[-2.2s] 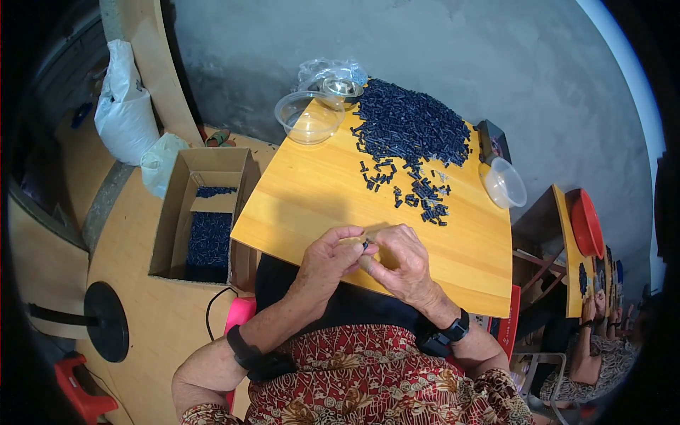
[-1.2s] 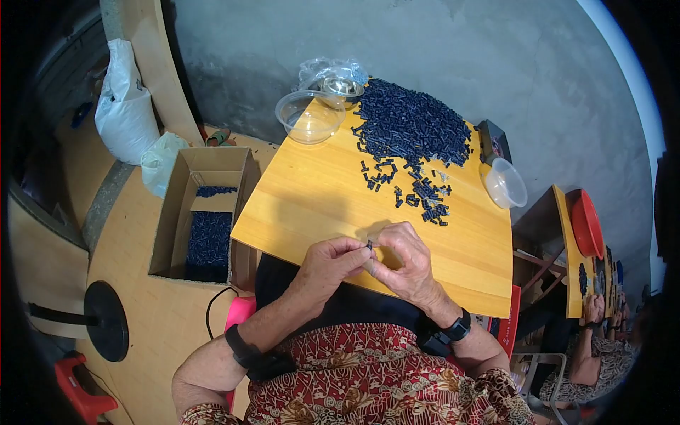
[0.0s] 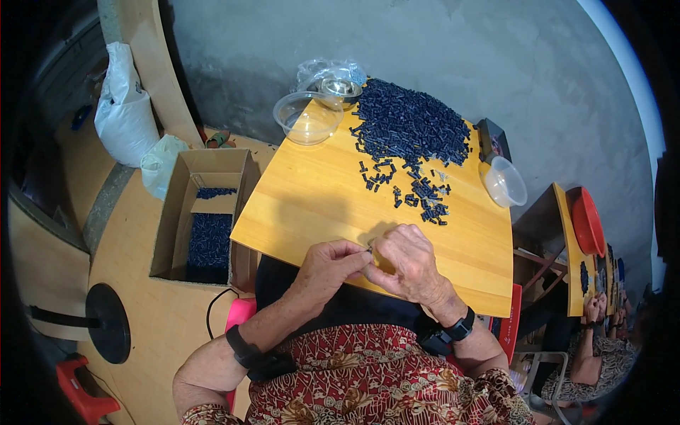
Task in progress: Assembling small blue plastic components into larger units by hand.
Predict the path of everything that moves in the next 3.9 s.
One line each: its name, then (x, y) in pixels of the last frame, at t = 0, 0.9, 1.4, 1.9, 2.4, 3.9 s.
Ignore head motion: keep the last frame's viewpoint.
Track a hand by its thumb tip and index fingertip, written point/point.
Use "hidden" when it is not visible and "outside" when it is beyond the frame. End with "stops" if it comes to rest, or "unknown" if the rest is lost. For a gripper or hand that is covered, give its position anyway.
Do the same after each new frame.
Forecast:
small dark blue plastic component: (370, 250) (360, 258) (358, 250) (357, 242) (356, 234) (359, 225)
left hand: (367, 255)/(371, 260) (360, 237)/(364, 232) (347, 222)/(369, 240) (345, 219)/(366, 241) (335, 220)/(347, 230) (353, 225)/(361, 233)
right hand: (370, 264)/(377, 249) (362, 267)/(371, 257) (342, 272)/(347, 261) (340, 273)/(345, 262) (351, 244)/(361, 232) (353, 241)/(362, 227)

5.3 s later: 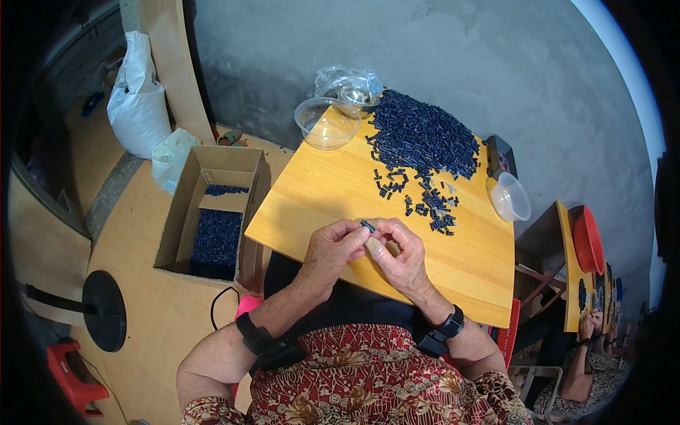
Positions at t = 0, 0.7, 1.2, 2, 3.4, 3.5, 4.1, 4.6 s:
left hand: (366, 230)/(369, 233) (363, 230)/(365, 228) (360, 223)/(367, 231) (363, 227)/(367, 229) (324, 216)/(327, 213) stops
right hand: (369, 241)/(370, 227) (370, 241)/(377, 227) (369, 241)/(376, 223) (368, 242)/(373, 222) (382, 245)/(381, 240) (389, 242)/(388, 238) (450, 189)/(451, 186) (461, 182)/(462, 181)

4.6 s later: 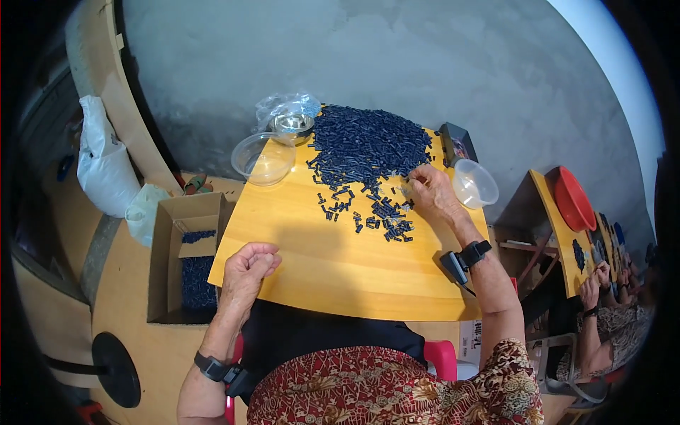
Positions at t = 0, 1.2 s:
right hand: (413, 182)/(414, 181) (367, 187)/(368, 185)

